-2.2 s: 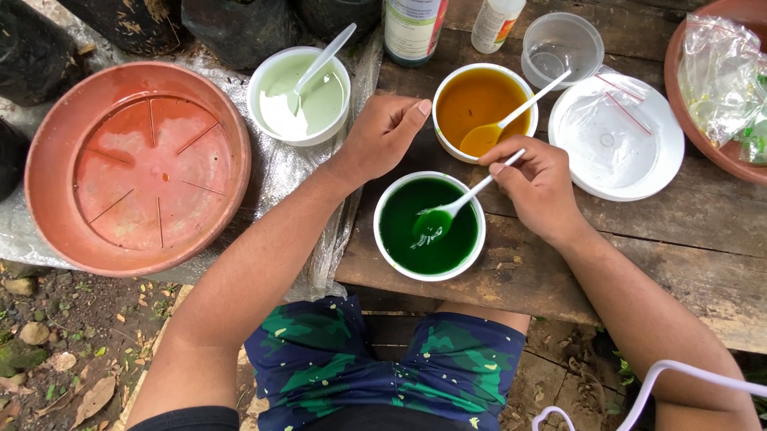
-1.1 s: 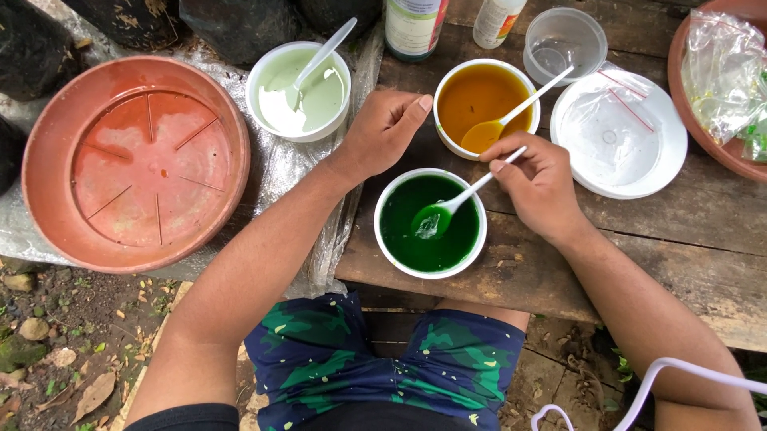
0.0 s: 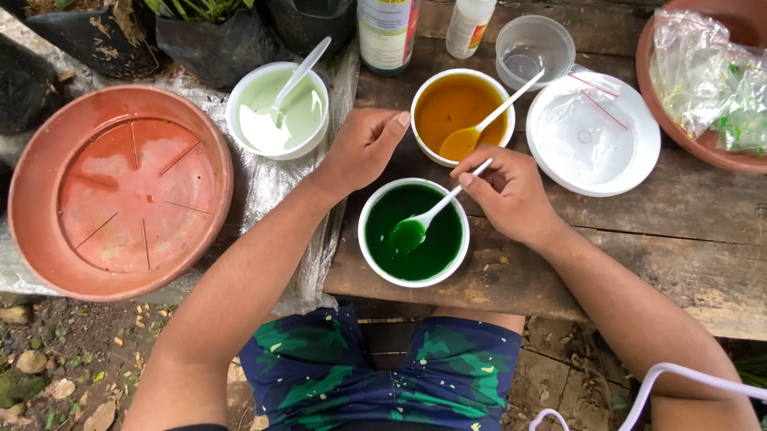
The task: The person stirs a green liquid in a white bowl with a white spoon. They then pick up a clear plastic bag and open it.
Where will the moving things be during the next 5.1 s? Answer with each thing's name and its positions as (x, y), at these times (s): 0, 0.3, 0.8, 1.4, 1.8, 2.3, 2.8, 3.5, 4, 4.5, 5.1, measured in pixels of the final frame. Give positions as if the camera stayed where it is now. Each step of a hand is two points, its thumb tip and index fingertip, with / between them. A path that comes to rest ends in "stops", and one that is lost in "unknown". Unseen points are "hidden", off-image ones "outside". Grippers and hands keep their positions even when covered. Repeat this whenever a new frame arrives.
white plastic spoon: (436, 210) (442, 212) (440, 214) (434, 197) (435, 205) (449, 209) (454, 206) (448, 215) (453, 207) stops
right hand: (458, 173)/(452, 172) (457, 177)/(451, 174) (457, 178)/(449, 174) (457, 171)/(450, 164) (457, 171)/(450, 166) (470, 169)/(460, 163) (476, 164)/(465, 160) (466, 176)/(456, 173) (475, 164)/(464, 163) stops

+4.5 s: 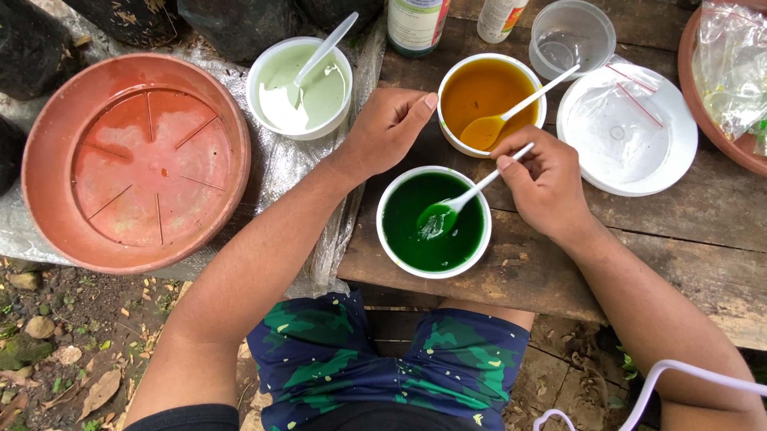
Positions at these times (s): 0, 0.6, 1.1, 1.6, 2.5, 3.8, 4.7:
white plastic spoon: (472, 192) (470, 196) (463, 192) (453, 194) (472, 200) (465, 213) (472, 202)
right hand: (504, 152)/(494, 152) (499, 156)/(491, 157) (495, 155)/(488, 160) (479, 168)/(481, 172) (498, 162)/(497, 168) (482, 172)/(490, 185) (492, 164)/(499, 172)

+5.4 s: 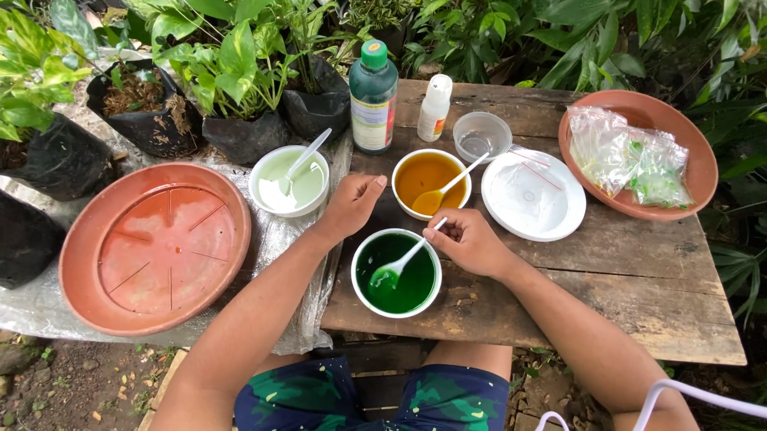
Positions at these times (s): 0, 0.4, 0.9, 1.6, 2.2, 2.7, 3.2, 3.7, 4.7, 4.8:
white plastic spoon: (407, 256) (422, 257) (423, 253) (420, 260) (421, 261) (420, 257) (418, 255) (418, 250) (415, 249) (421, 251)
right hand: (426, 231)/(426, 238) (433, 229)/(436, 236) (436, 220)/(439, 229) (431, 231)/(431, 238) (432, 231)/(435, 237) (431, 229)/(434, 234) stops

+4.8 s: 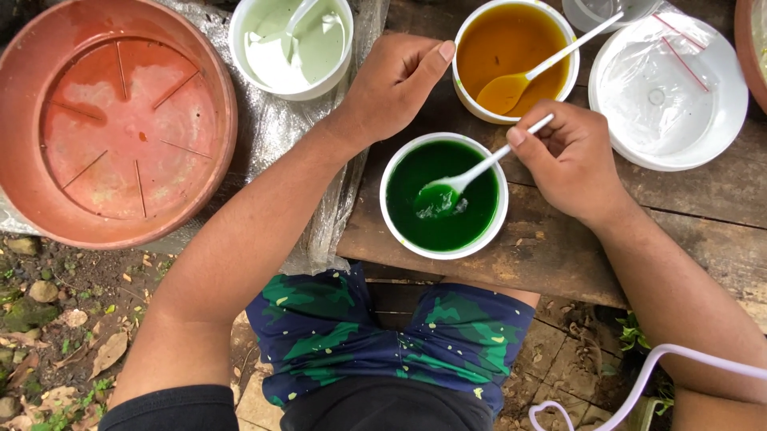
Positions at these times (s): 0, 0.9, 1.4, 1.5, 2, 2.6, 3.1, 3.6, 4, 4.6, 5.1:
white plastic spoon: (482, 168) (477, 164) (473, 172) (475, 171) (482, 168) (495, 166) (495, 170) (462, 185) stops
clear zip bag with red seal: (654, 85) (654, 85) (654, 85) (654, 85) (654, 85) (654, 85) (654, 85) (654, 85) (654, 85) (654, 85) (636, 79)
right hand: (508, 130)/(512, 141) (518, 128)/(520, 144) (503, 135)/(493, 141) (503, 134)/(496, 141) (514, 127)/(509, 128) (534, 120)/(523, 116) (514, 132)/(518, 136) (577, 106)/(588, 107) outside outside (670, 73)/(678, 50)

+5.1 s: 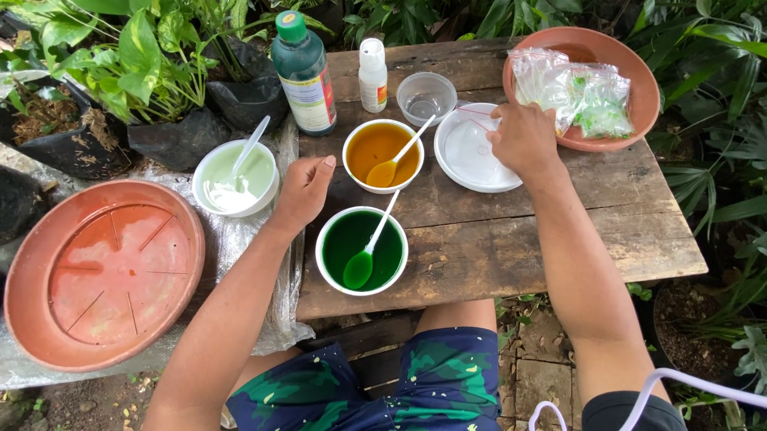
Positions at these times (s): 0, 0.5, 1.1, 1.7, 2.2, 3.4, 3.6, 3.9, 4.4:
clear zip bag with red seal: (472, 144) (465, 111) (335, 122) (331, 42) (350, 8) (256, 47) (292, 54) (280, 63) (288, 71)
left hand: (330, 154)/(317, 190) (333, 154)/(315, 180) (303, 117)/(351, 119) outside/(193, 56) outside/(24, 99) (300, 83)/(297, 119) (313, 98)/(301, 125) (308, 82)/(284, 113) (336, 100)/(298, 127)
right hand: (493, 134)/(492, 121) (474, 95)/(477, 98) (409, 125)/(396, 109) (394, 49)/(405, 62) (405, 35)/(423, 56) (362, 103)/(375, 110) (360, 115)/(370, 126) (354, 134)/(373, 95) (344, 120)/(354, 118)

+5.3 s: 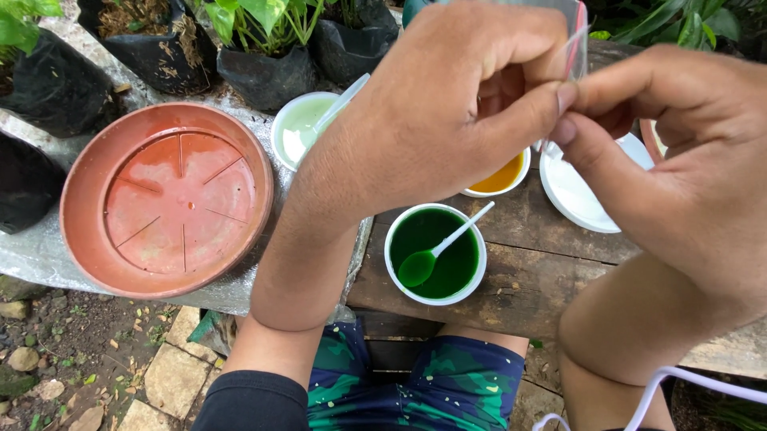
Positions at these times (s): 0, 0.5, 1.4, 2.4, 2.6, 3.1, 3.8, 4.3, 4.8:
clear zip bag with red seal: (570, 54) (567, 50) (651, 81) (600, 59) (612, 73) (572, 79) (546, 129) (537, 144) (642, 69)
left hand: (565, 92)/(510, 111) (536, 75)/(488, 89) (519, 76)/(424, 13) (553, 149)/outside (576, 154)/outside (624, 137)/outside (565, 189)/(541, 115) (553, 190)/(539, 138) outside
right hand: (539, 109)/(553, 104) (594, 72)/(580, 102) (721, 35)/(697, 25) (640, 12)/(665, 18) (573, 36)/(655, 73) outside/(709, 31) (487, 264)/(524, 164) (475, 256)/(593, 204) (567, 232)/(631, 16)

